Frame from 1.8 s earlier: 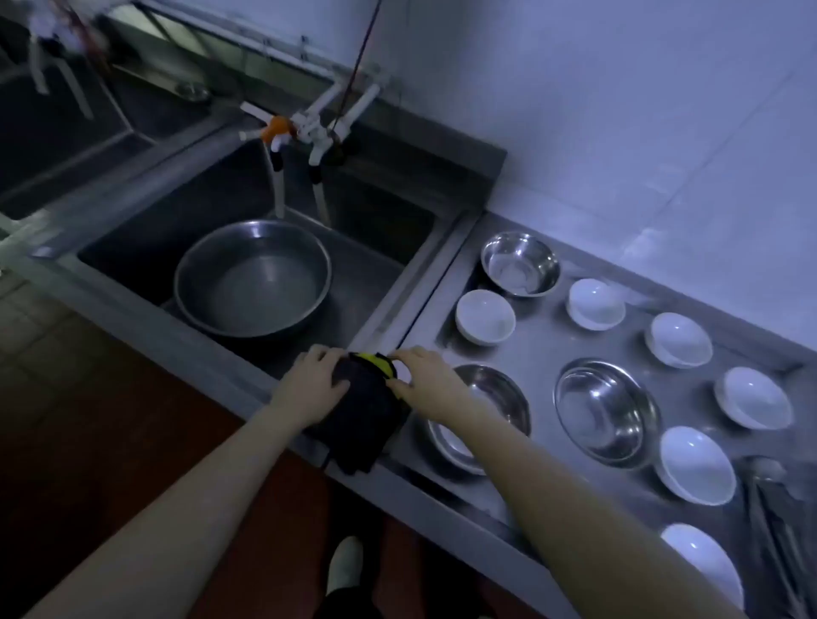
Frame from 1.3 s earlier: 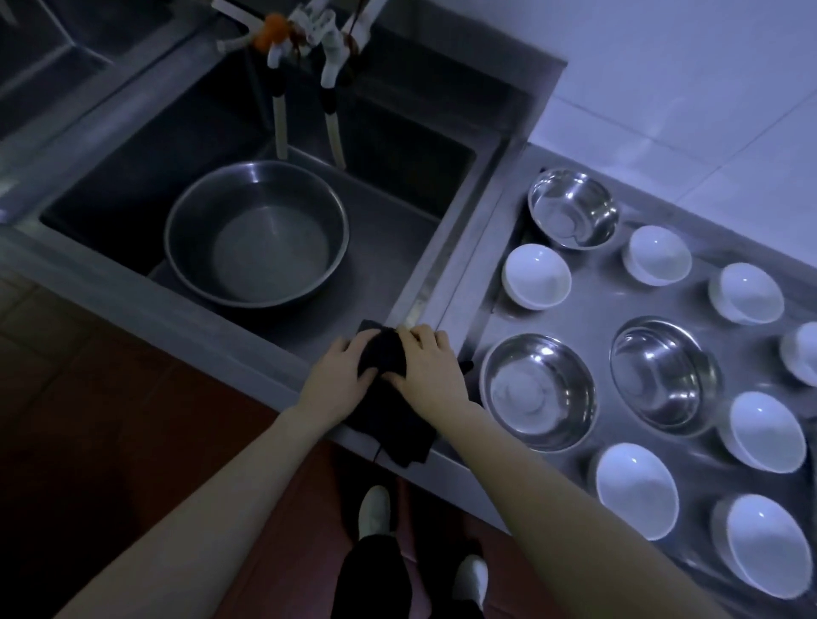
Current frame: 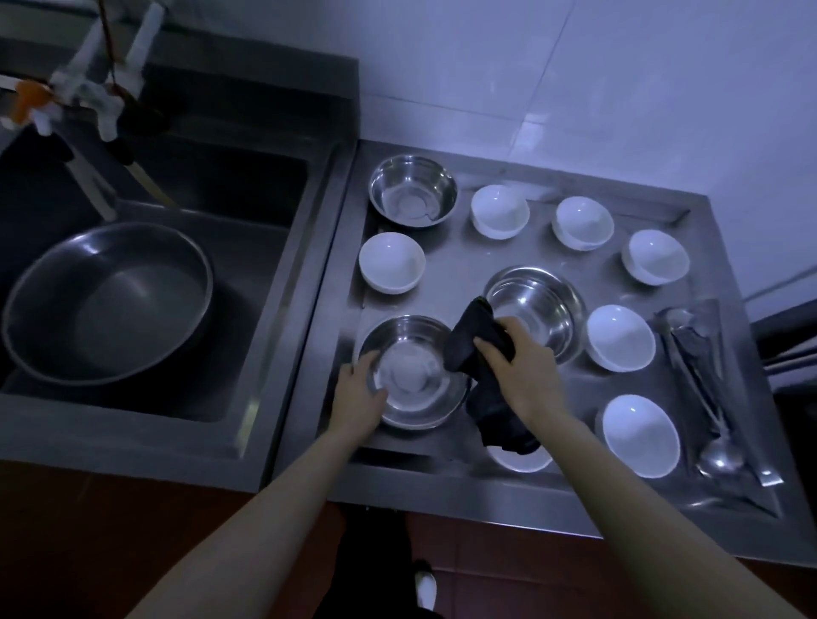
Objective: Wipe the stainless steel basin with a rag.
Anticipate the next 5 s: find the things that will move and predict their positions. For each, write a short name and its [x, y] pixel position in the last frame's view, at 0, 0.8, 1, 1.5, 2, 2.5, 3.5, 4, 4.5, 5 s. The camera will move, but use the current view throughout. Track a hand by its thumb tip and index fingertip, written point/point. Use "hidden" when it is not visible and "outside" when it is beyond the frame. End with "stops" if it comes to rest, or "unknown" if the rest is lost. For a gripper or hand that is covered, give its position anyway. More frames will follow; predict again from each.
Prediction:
black and yellow rag: [489, 374] [467, 310] [483, 297] [517, 238] [403, 251] [411, 214] [435, 217] [449, 195] [455, 225] [440, 255]
stainless steel basin: [412, 371] [443, 289] [463, 274] [471, 230] [383, 217] [382, 225] [420, 199] [407, 222] [384, 232] [407, 236]
left hand: [380, 390]/[377, 354] [401, 319]/[417, 264] [413, 279]/[428, 240] [418, 237]/[423, 188] [339, 198]/[337, 165] [319, 214]/[327, 161] [361, 179]/[346, 134] [326, 241]/[335, 143] [307, 225]/[315, 156] [328, 212]/[343, 154]
right hand: [481, 339]/[488, 330] [447, 329]/[440, 307] [452, 328]/[433, 306] [490, 261]/[479, 252] [380, 271]/[365, 271] [363, 247]/[340, 193] [368, 211]/[335, 145] [432, 239]/[411, 173] [431, 271]/[401, 234] [432, 285]/[386, 269]

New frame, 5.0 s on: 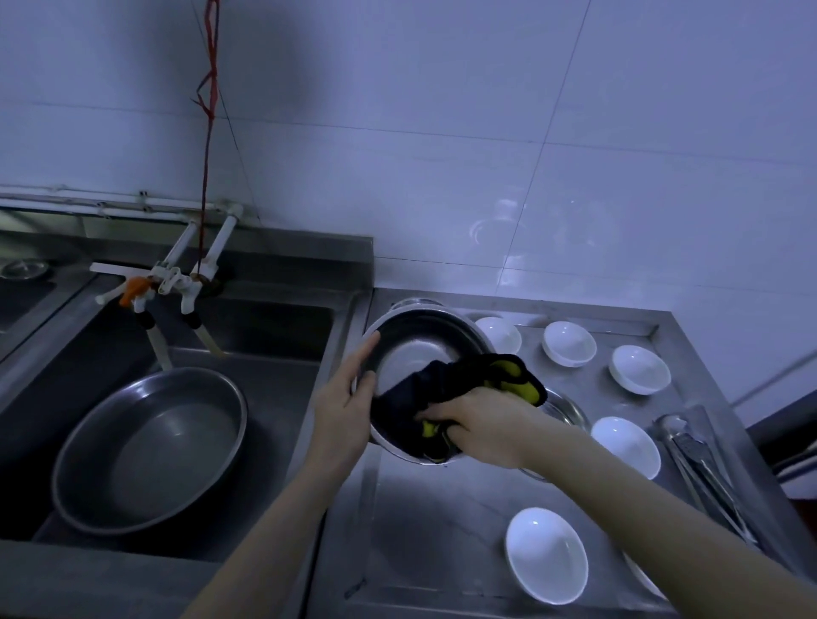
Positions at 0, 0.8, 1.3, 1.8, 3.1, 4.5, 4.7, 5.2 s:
black and yellow rag: [453, 396] [479, 349] [472, 379] [464, 391] [464, 413] [472, 399] [465, 380] [469, 374]
stainless steel basin: [426, 383] [444, 380] [437, 368] [425, 386] [430, 401] [447, 446] [438, 422] [454, 423]
left hand: [367, 370]/[378, 330] [389, 371]/[399, 325] [378, 370]/[393, 318] [365, 376]/[385, 335] [369, 411]/[375, 339] [397, 395]/[443, 348] [404, 371]/[425, 306] [395, 395]/[436, 347]
right hand: [449, 421]/[411, 409] [473, 363]/[479, 323] [474, 380]/[499, 364] [475, 393]/[488, 368] [468, 415]/[476, 401] [479, 390]/[488, 369] [479, 365]/[485, 351] [480, 353]/[479, 335]

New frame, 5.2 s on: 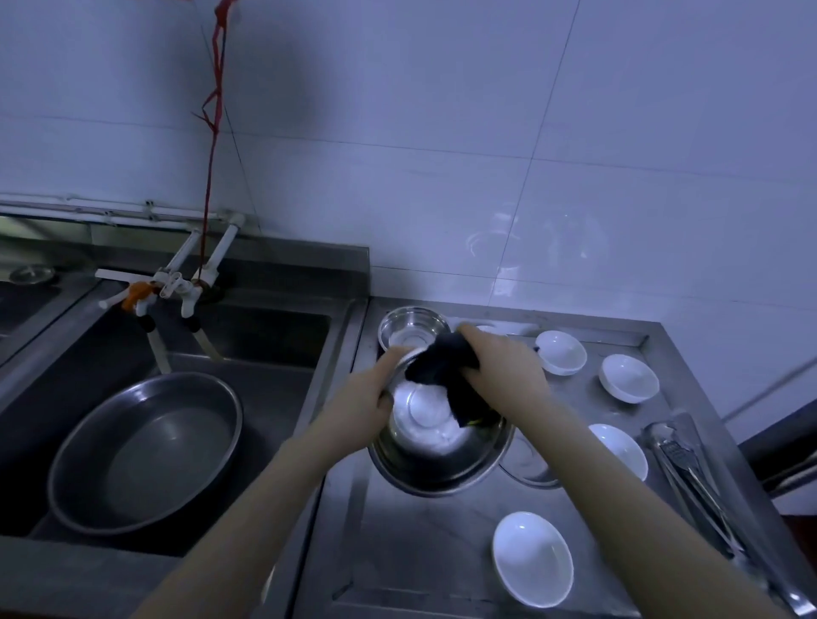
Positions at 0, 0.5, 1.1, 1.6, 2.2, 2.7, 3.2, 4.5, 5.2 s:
black and yellow rag: [453, 375] [459, 382] [468, 380] [457, 385] [457, 394] [453, 406] [450, 375] [390, 406] [408, 381]
stainless steel basin: [438, 421] [428, 409] [433, 385] [423, 379] [426, 396] [423, 397] [410, 393] [368, 370] [379, 394]
left hand: [381, 393]/[421, 348] [376, 385]/[405, 340] [374, 390]/[384, 330] [369, 382]/[374, 321] [368, 394]/[385, 334] [368, 406]/[378, 332] [352, 351]/[346, 325] [361, 351]/[346, 307] [356, 355]/[371, 321]
right hand: [464, 355]/[463, 338] [468, 372]/[480, 356] [474, 369]/[490, 354] [461, 376]/[478, 364] [465, 379]/[482, 367] [455, 393]/[468, 380] [461, 373]/[462, 356] [413, 426]/[372, 374] [419, 367]/[387, 318]

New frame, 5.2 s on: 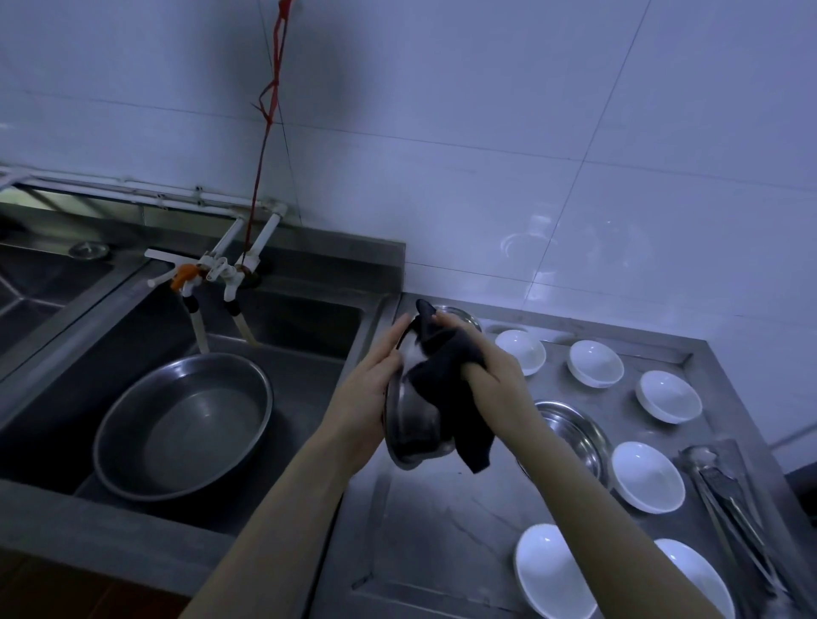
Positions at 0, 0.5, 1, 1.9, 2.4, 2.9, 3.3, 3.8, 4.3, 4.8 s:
black and yellow rag: [449, 383] [456, 385] [455, 395] [430, 383] [427, 381] [459, 416] [461, 406] [446, 395] [430, 400] [437, 387]
stainless steel basin: [419, 393] [410, 395] [403, 391] [404, 402] [409, 410] [394, 354] [399, 361] [391, 346] [394, 337] [402, 354]
left hand: [398, 352]/[415, 319] [395, 356]/[411, 328] [365, 349]/[385, 331] [357, 344]/[375, 331] [398, 348]/[398, 328] [352, 315]/[344, 295] [348, 317]/[350, 321] [327, 318]/[359, 320] [338, 311]/[377, 319] [367, 319]/[371, 321]
right hand: [461, 370]/[432, 317] [465, 369]/[437, 328] [461, 371]/[447, 356] [436, 354]/[411, 327] [434, 356]/[407, 327] [471, 384]/[456, 382] [474, 381]/[454, 362] [461, 399]/[469, 332] [429, 444]/[406, 387] [435, 427]/[415, 361]

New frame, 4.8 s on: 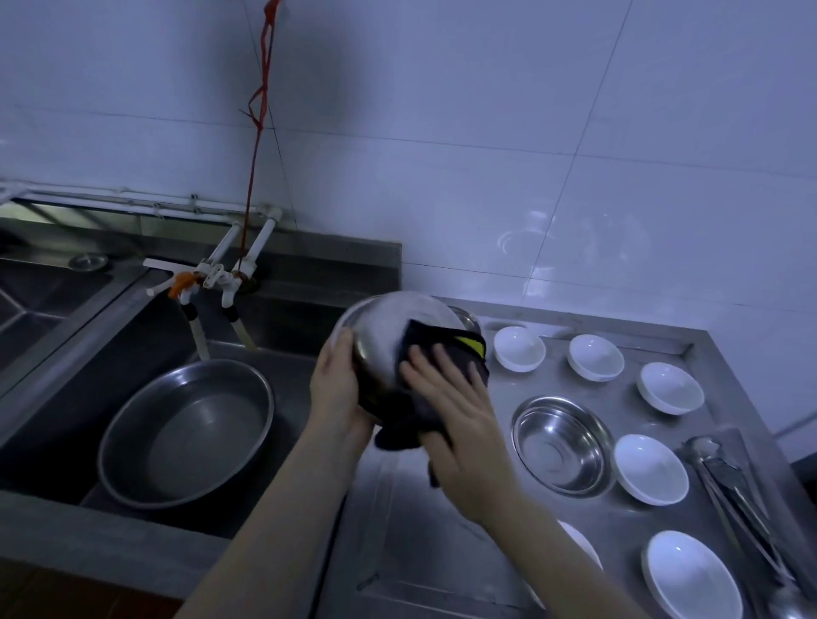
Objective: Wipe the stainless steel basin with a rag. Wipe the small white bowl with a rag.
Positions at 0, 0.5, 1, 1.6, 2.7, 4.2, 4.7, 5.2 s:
black and yellow rag: [431, 385] [427, 397] [423, 392] [422, 405] [394, 415] [526, 472] [544, 484] [542, 452]
stainless steel basin: [397, 354] [392, 363] [408, 390] [408, 400] [393, 390] [420, 486] [425, 540] [432, 541]
left hand: [360, 320]/[366, 322] [359, 336]/[368, 328] [345, 331]/[407, 340] [373, 338]/[399, 347] [354, 369]/[386, 381] [416, 530]/[435, 511] outside/[443, 608] [424, 469]/[424, 454]
right hand: [431, 425]/[408, 360] [422, 425]/[397, 358] [409, 415]/[373, 376] [421, 368]/[401, 324] [388, 451]/[366, 405] [542, 442]/[534, 444] [547, 453]/[534, 453] [542, 426]/[532, 429]

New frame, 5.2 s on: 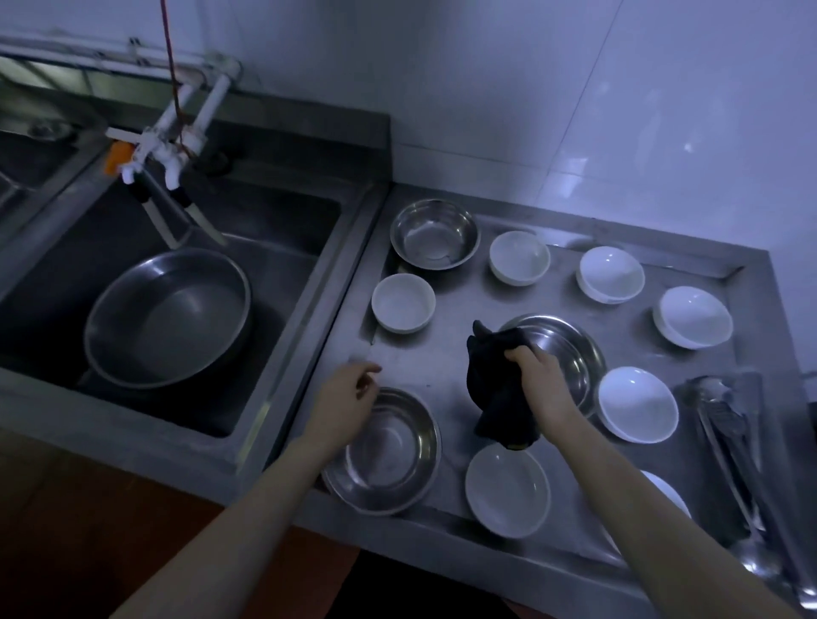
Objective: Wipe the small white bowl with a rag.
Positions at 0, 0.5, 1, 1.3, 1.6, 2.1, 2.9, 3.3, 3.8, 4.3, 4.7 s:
black and yellow rag: [500, 383] [461, 329] [443, 289] [459, 325] [495, 300] [523, 277] [517, 288] [517, 290] [520, 285] [529, 305] [521, 315]
small white bowl: [403, 303] [406, 303] [426, 287] [445, 286] [478, 275] [499, 264] [488, 288] [488, 290] [495, 290] [506, 301] [494, 293]
left hand: [374, 384]/[378, 368] [386, 313]/[383, 284] [412, 304]/[413, 276] [419, 312]/[434, 274] [460, 295]/[476, 258] [480, 263]/[503, 232] [459, 270]/[483, 247] [458, 269]/[479, 246] [474, 269]/[487, 243] [484, 306]/[505, 263] [463, 286]/[465, 227]
right hand: [508, 354]/[494, 357] [471, 309]/[458, 301] [447, 312]/[432, 281] [463, 355]/[451, 324] [493, 307]/[467, 260] [517, 295]/[478, 251] [503, 334]/[493, 352] [491, 318]/[464, 319] [504, 296]/[469, 283] [529, 292]/[530, 232] [530, 308]/[543, 289]

